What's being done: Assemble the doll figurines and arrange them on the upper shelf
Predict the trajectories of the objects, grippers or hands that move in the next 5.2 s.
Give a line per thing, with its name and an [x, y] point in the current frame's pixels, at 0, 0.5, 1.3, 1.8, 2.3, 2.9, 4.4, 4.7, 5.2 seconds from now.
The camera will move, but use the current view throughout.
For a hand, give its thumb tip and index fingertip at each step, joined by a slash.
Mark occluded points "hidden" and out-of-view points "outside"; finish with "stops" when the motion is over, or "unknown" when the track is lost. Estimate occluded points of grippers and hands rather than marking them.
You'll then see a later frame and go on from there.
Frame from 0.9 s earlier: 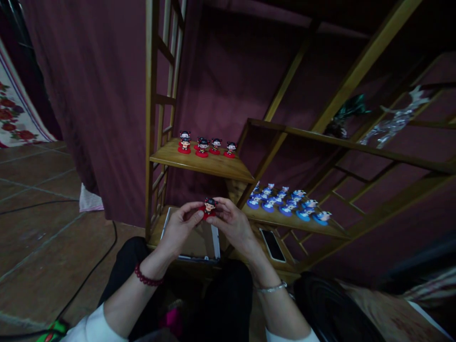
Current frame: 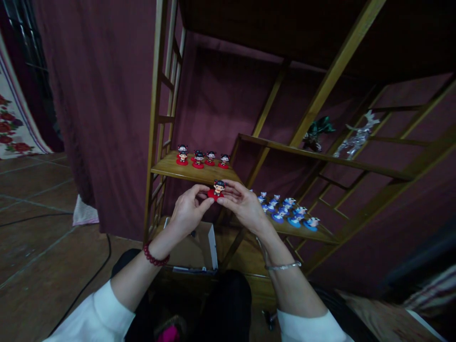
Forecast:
tan-faced doll on red base: [217, 190] [219, 175] [218, 169] stops
left hand: [213, 199]/[211, 192] [210, 185]/[214, 178] [220, 183]/[218, 174] [222, 181]/[217, 173] [224, 179]/[217, 173] [226, 179]/[217, 172] [226, 180]/[216, 173] [225, 180]/[218, 174] [217, 186]/[222, 182]
right hand: [218, 200]/[221, 182] [218, 184]/[222, 168] [218, 175]/[224, 151] [219, 174]/[221, 152] [218, 173]/[222, 152] [218, 172]/[222, 152] [217, 172]/[225, 152] [220, 172]/[226, 154] [226, 175]/[223, 166]

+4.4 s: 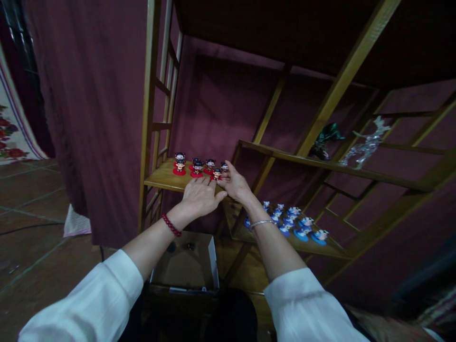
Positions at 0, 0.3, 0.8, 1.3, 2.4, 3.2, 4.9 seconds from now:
small black-haired doll figure: [190, 246] [190, 246] hidden hidden hidden [188, 246] [187, 257]
left hand: [226, 192]/[216, 183] [226, 193]/[217, 185] [217, 200]/[222, 194] [208, 221]/[218, 214] [179, 263]/[183, 254] [172, 259]/[175, 247] [181, 263]/[189, 256]
right hand: [217, 182]/[225, 161] [220, 182]/[226, 163] [227, 187]/[223, 177] [219, 218]/[209, 210] [190, 254]/[186, 245] [190, 250]/[188, 247] [187, 258]/[186, 256]

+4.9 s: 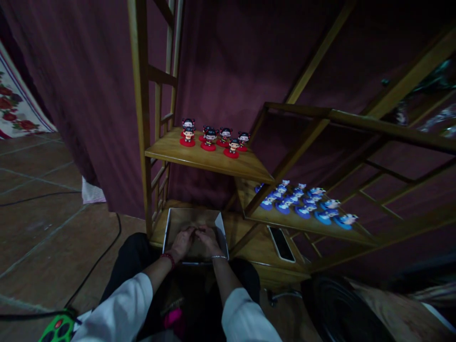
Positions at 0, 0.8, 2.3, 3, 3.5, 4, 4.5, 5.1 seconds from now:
small black-haired doll figure: [196, 231] [196, 220] [198, 220] [197, 224] [196, 228] [197, 232] stops
left hand: [190, 236]/[198, 229] [193, 217]/[196, 215] [197, 223]/[195, 219] [194, 226]/[192, 225] [191, 230]/[190, 230] [183, 240]/[186, 234] stops
right hand: [196, 231]/[195, 229] [197, 221]/[197, 219] [199, 220]/[201, 211] [194, 226]/[196, 217] [193, 230]/[195, 223] [193, 234]/[194, 228] stops

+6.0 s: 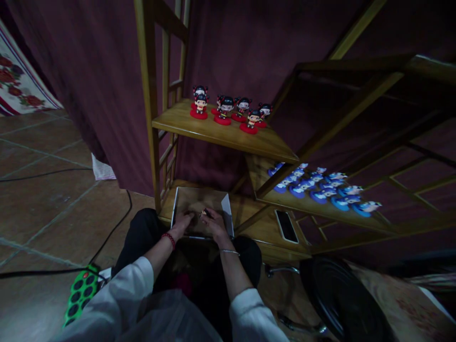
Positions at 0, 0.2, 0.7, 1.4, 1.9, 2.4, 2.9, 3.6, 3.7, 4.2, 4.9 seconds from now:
right hand: [201, 215]/[203, 210] [201, 214]/[203, 210] [201, 211]/[203, 205] [202, 209]/[205, 201] [202, 211]/[204, 200] [202, 213]/[204, 201] [203, 216]/[203, 206] [205, 212]/[207, 204] [205, 213]/[207, 204] [204, 216]/[205, 205] [204, 217]/[201, 206]

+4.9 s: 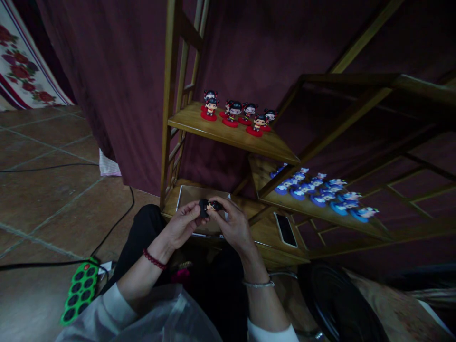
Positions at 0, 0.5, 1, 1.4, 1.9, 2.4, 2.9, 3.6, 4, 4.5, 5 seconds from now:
small black-haired doll figure: [212, 207] [211, 205] [211, 204] [212, 198] [224, 192] [235, 176] [254, 156] [268, 132] [276, 128] [281, 127] [280, 126]
round black doll base: [203, 208] [205, 206] [205, 208] [207, 204] [220, 198] [230, 181] [248, 164] [261, 141] [270, 139] [275, 136] [274, 134]
left hand: [202, 208]/[207, 205] [204, 210]/[206, 198] [204, 211]/[206, 198] [205, 206]/[207, 196] [217, 199]/[218, 188] [227, 183]/[230, 172] [249, 164]/[249, 155] [263, 142]/[260, 134] [253, 135]/[258, 135] [259, 136]/[252, 140] [268, 141]/[258, 140]
right hand: [210, 210]/[208, 200] [211, 207]/[207, 195] [210, 207]/[209, 193] [213, 209]/[216, 190] [220, 205]/[224, 186] [230, 190]/[238, 167] [246, 173]/[252, 150] [261, 146]/[268, 121] [269, 139]/[280, 116] [279, 137]/[296, 103] [278, 138]/[295, 102]

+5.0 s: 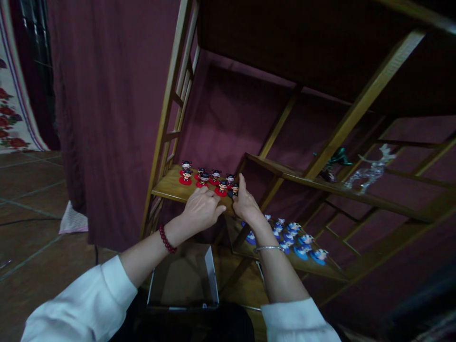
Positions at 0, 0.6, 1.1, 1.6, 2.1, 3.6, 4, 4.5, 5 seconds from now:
tan-faced doll on red base: [186, 178] [186, 178] [186, 178] [186, 178] [186, 178] [196, 179] stops
gray-faced dark doll on red base: [203, 181] [203, 181] [203, 181] [203, 181] [203, 180] [209, 166] [197, 165] [188, 167] [185, 170]
left hand: [226, 207]/[220, 203] [225, 207]/[220, 201] [224, 209]/[219, 202] [197, 191]/[199, 192] [182, 177]/[185, 168] [193, 176]/[196, 174] [188, 165]/[193, 159] [186, 169]/[187, 154] [185, 171]/[186, 162]
right hand: [235, 199]/[241, 174] [234, 196]/[241, 174] [233, 194]/[240, 174] [219, 192]/[212, 186] [209, 185]/[207, 170] [210, 164]/[208, 156] [199, 164]/[196, 156] [189, 164]/[186, 158] [196, 167]/[194, 159]

